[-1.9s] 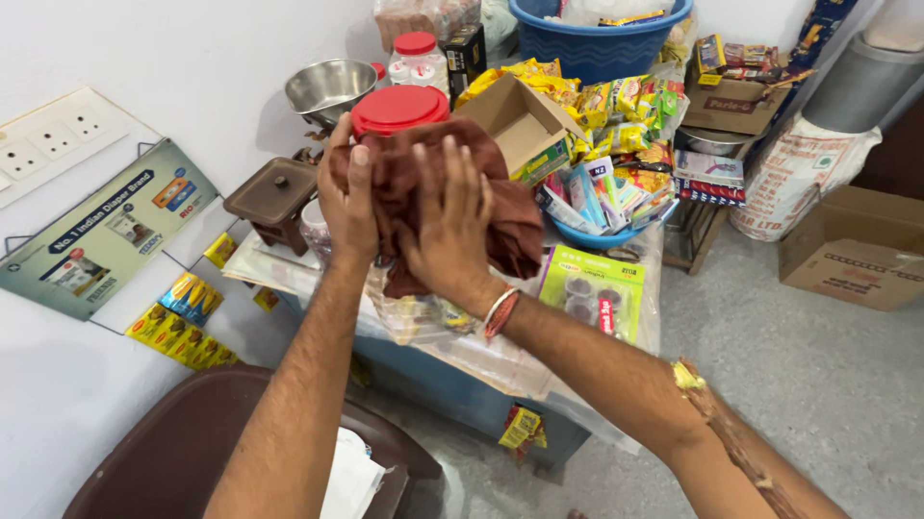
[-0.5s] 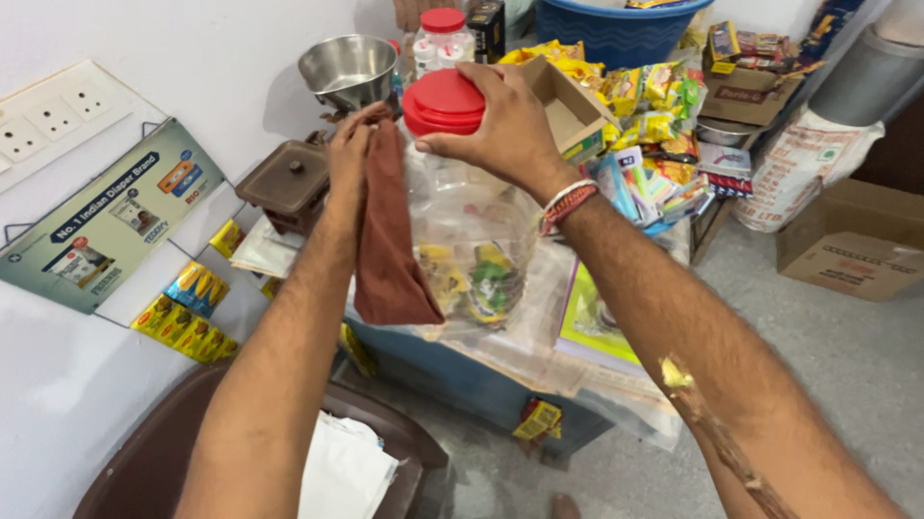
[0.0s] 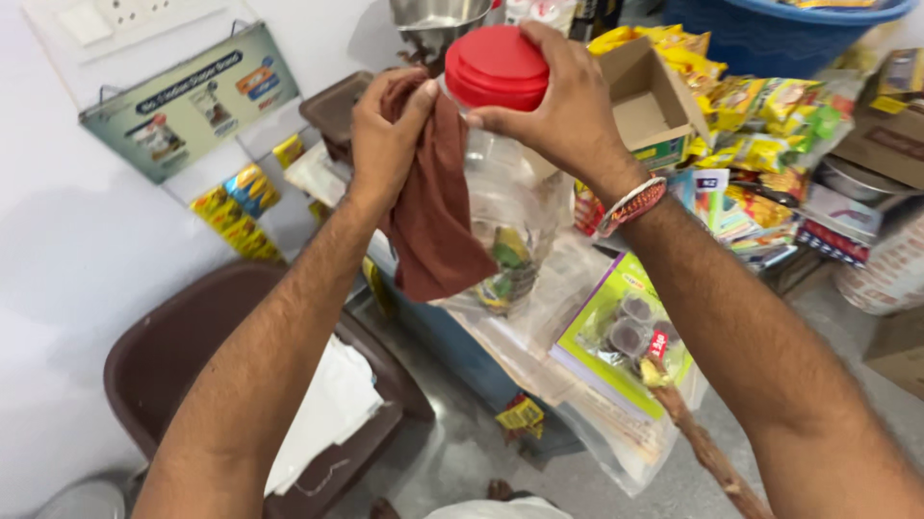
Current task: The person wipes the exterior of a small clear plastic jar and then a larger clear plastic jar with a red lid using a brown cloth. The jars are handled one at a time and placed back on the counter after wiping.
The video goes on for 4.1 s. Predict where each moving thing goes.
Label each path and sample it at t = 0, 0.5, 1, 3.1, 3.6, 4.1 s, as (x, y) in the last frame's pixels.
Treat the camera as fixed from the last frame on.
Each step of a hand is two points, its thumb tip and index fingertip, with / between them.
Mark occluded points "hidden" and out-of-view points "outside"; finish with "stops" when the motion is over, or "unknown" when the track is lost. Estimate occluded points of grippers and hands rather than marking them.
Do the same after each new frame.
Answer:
brown cloth: (433, 202) (382, 280) (242, 463) (441, 304) (426, 323) (213, 391)
large clear plastic jar with red lid: (502, 187) (450, 216) (450, 216) (469, 197) (401, 212) (183, 261)
left hand: (424, 88)/(421, 75) (322, 204)/(323, 197) (115, 429)/(122, 407) (421, 265)/(449, 262) (398, 278)/(437, 289) (163, 360)/(216, 349)

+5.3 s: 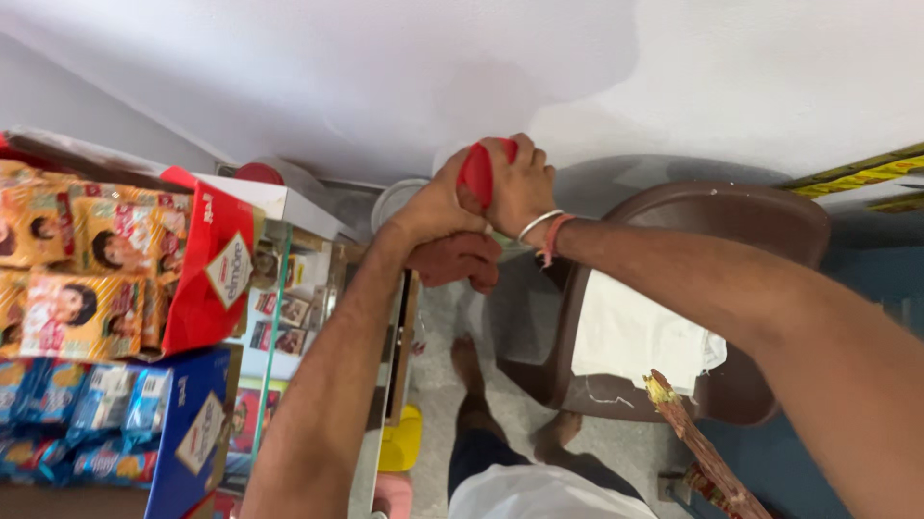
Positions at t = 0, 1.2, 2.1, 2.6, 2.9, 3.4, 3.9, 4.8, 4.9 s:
brown cloth: (459, 261) (446, 289) (433, 290) (523, 364) (688, 499) outside outside outside outside
large clear plastic jar with red lid: (476, 195) (417, 228) (405, 226) (395, 202) stops
left hand: (488, 229)/(477, 146) (447, 250)/(395, 238) (417, 257)/(385, 240) (515, 308)/(506, 296) (699, 434)/(695, 420) outside outside outside outside
right hand: (472, 199)/(488, 141) (394, 236)/(414, 191) (397, 253)/(425, 208) (519, 332)/(513, 300) (718, 465)/(704, 418) outside outside outside outside

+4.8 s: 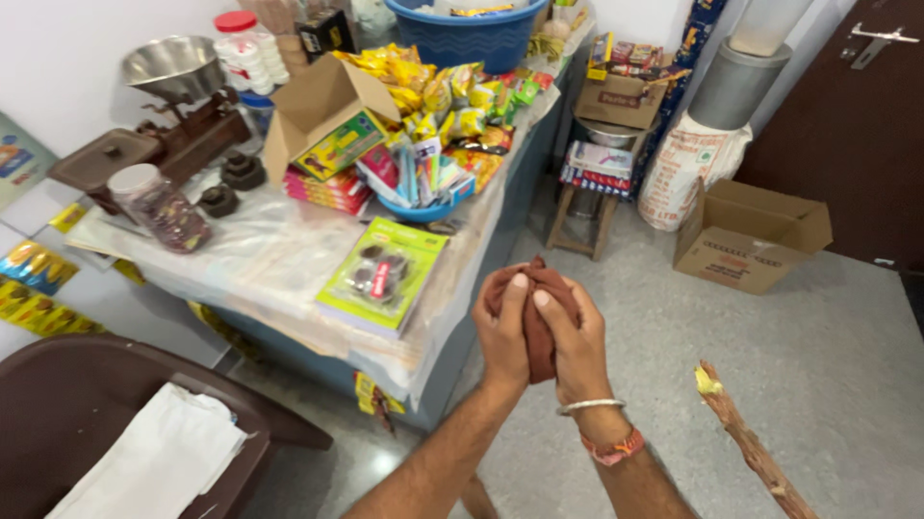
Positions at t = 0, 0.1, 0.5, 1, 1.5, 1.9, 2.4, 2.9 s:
brown cloth: (536, 320) (535, 294) (535, 233) (554, 210) (539, 209) (532, 212) (406, 400) outside
left hand: (517, 279)/(526, 271) (515, 258)/(524, 253) (514, 207)/(522, 207) (531, 189)/(526, 183) (517, 192)/(516, 185) (514, 193)/(502, 189) (378, 402)/(362, 391) outside
right hand: (540, 295)/(538, 274) (539, 274)/(539, 253) (534, 215)/(541, 194) (551, 193)/(542, 174) (534, 194)/(525, 185) (526, 194)/(519, 185) (398, 392)/(373, 375) outside

